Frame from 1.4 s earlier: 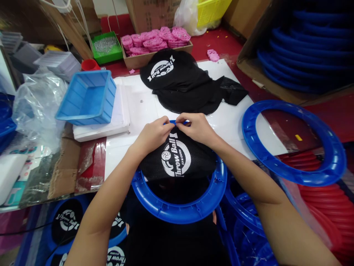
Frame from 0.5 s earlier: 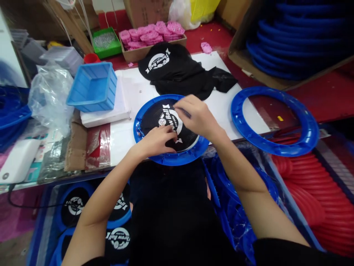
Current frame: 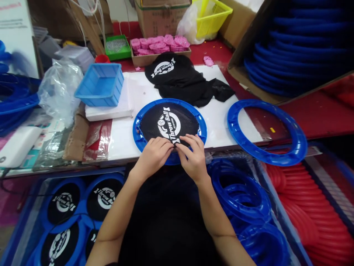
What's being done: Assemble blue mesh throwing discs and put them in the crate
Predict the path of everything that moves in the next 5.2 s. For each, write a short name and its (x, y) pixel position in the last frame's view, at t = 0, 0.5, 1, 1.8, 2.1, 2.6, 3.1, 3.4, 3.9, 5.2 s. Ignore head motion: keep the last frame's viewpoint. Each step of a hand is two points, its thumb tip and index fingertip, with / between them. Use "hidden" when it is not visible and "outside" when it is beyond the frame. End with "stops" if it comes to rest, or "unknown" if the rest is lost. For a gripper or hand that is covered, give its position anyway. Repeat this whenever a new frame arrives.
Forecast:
blue plastic ring: (170, 132) (168, 131) (168, 131) (169, 129) (169, 129) (170, 130) (178, 139) (176, 142) stops
black Throw Ball mesh: (169, 126) (168, 127) (168, 126) (168, 126) (168, 126) (169, 127) (177, 137) stops
left hand: (172, 149)/(173, 148) (169, 154)/(173, 154) (170, 152)/(174, 150) (165, 156)/(171, 158) (167, 156)/(170, 157) (166, 155)/(170, 158) (164, 126)/(161, 121) (166, 128)/(163, 117) (157, 117)/(156, 118) (156, 115)/(156, 116)
right hand: (179, 149)/(173, 146) (181, 151)/(174, 151) (178, 150)/(174, 152) (177, 155)/(174, 158) (177, 155)/(175, 157) (177, 155)/(175, 157) (179, 126)/(178, 129) (175, 121)/(169, 115) (175, 112)/(177, 112) (175, 108)/(176, 111)

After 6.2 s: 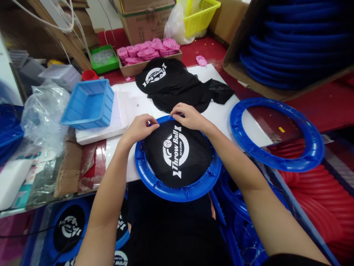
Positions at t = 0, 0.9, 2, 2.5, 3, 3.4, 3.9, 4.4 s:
blue plastic ring: (178, 157) (179, 158) (178, 156) (179, 157) (175, 155) (173, 157) (171, 157) (170, 159)
black Throw Ball mesh: (176, 151) (177, 150) (175, 149) (176, 149) (173, 149) (171, 151) (169, 151) (168, 152)
left hand: (158, 125)/(157, 127) (158, 124)/(158, 126) (158, 123)/(158, 125) (162, 121)/(162, 125) (159, 124)/(158, 127) (150, 128)/(140, 136) (144, 131)/(159, 125) (156, 130)/(161, 124)
right hand: (173, 118)/(169, 120) (165, 119)/(167, 121) (167, 119)/(167, 121) (166, 119)/(166, 120) (174, 114)/(175, 115) (178, 134)/(175, 129) (173, 131)/(175, 128) (177, 131)/(179, 131)

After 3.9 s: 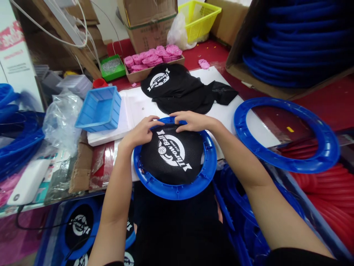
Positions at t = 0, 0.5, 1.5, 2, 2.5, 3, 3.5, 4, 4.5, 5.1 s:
blue plastic ring: (175, 157) (174, 159) (176, 161) (176, 162) (176, 162) (177, 162) (177, 166) stops
black Throw Ball mesh: (173, 151) (172, 153) (173, 153) (173, 154) (174, 154) stops
left hand: (148, 132)/(163, 126) (160, 131)/(165, 126) (158, 127)/(156, 131) (156, 128)/(157, 130) (156, 128)/(157, 128) (167, 139)/(169, 133) (161, 131)/(162, 132) (160, 130)/(161, 132) (160, 129)/(161, 127) (165, 128)/(165, 130)
right hand: (176, 132)/(179, 129) (180, 132)/(182, 132) (182, 126)/(184, 128) (183, 124)/(184, 128) (183, 124)/(184, 128) (177, 133)/(171, 131) (174, 127)/(176, 128) (173, 127)/(177, 129) (173, 125)/(173, 126) (173, 125)/(173, 126)

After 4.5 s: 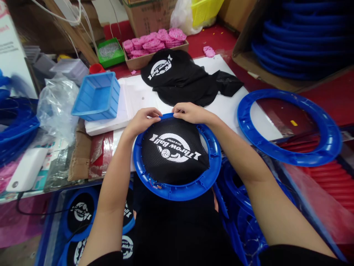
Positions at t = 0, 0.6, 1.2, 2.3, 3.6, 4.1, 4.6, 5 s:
left hand: (160, 120)/(162, 118) (165, 119)/(165, 121) (165, 118)/(165, 121) (153, 118)/(152, 122) (155, 128)/(154, 129) (157, 129)/(157, 130) stops
right hand: (174, 115)/(174, 116) (173, 116)/(174, 117) (168, 117)/(170, 120) (181, 130)/(182, 125) (180, 124)/(185, 123) (183, 124)/(184, 123) (164, 127)/(158, 122) (164, 123)/(159, 126)

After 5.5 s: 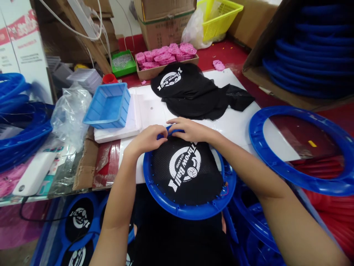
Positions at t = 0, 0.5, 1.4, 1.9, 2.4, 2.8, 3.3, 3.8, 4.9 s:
left hand: (166, 139)/(166, 140) (168, 137)/(168, 138) (168, 128)/(168, 132) (168, 129)/(170, 130) (167, 131)/(170, 132) (172, 134)/(173, 135) (176, 140)/(176, 135) (177, 130)/(176, 131) (178, 128)/(177, 130)
right hand: (173, 134)/(167, 134) (185, 142)/(187, 139) (195, 128)/(197, 130) (197, 129)/(200, 131) (196, 129)/(196, 131) (194, 131)/(189, 131) (189, 139)/(188, 136) (192, 128)/(193, 130) (192, 128)/(191, 130)

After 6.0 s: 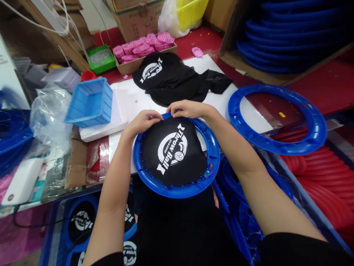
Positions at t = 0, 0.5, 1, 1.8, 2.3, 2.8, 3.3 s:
left hand: (160, 120)/(163, 121) (156, 119)/(161, 120) (168, 127)/(174, 121) (163, 116)/(164, 119) (162, 117)/(163, 119) (164, 121)/(163, 120) (153, 120)/(145, 123)
right hand: (173, 117)/(174, 118) (172, 114)/(172, 116) (172, 114)/(172, 117) (166, 116)/(166, 118) (164, 115)/(164, 116) (164, 115)/(164, 116) (177, 133)/(181, 129)

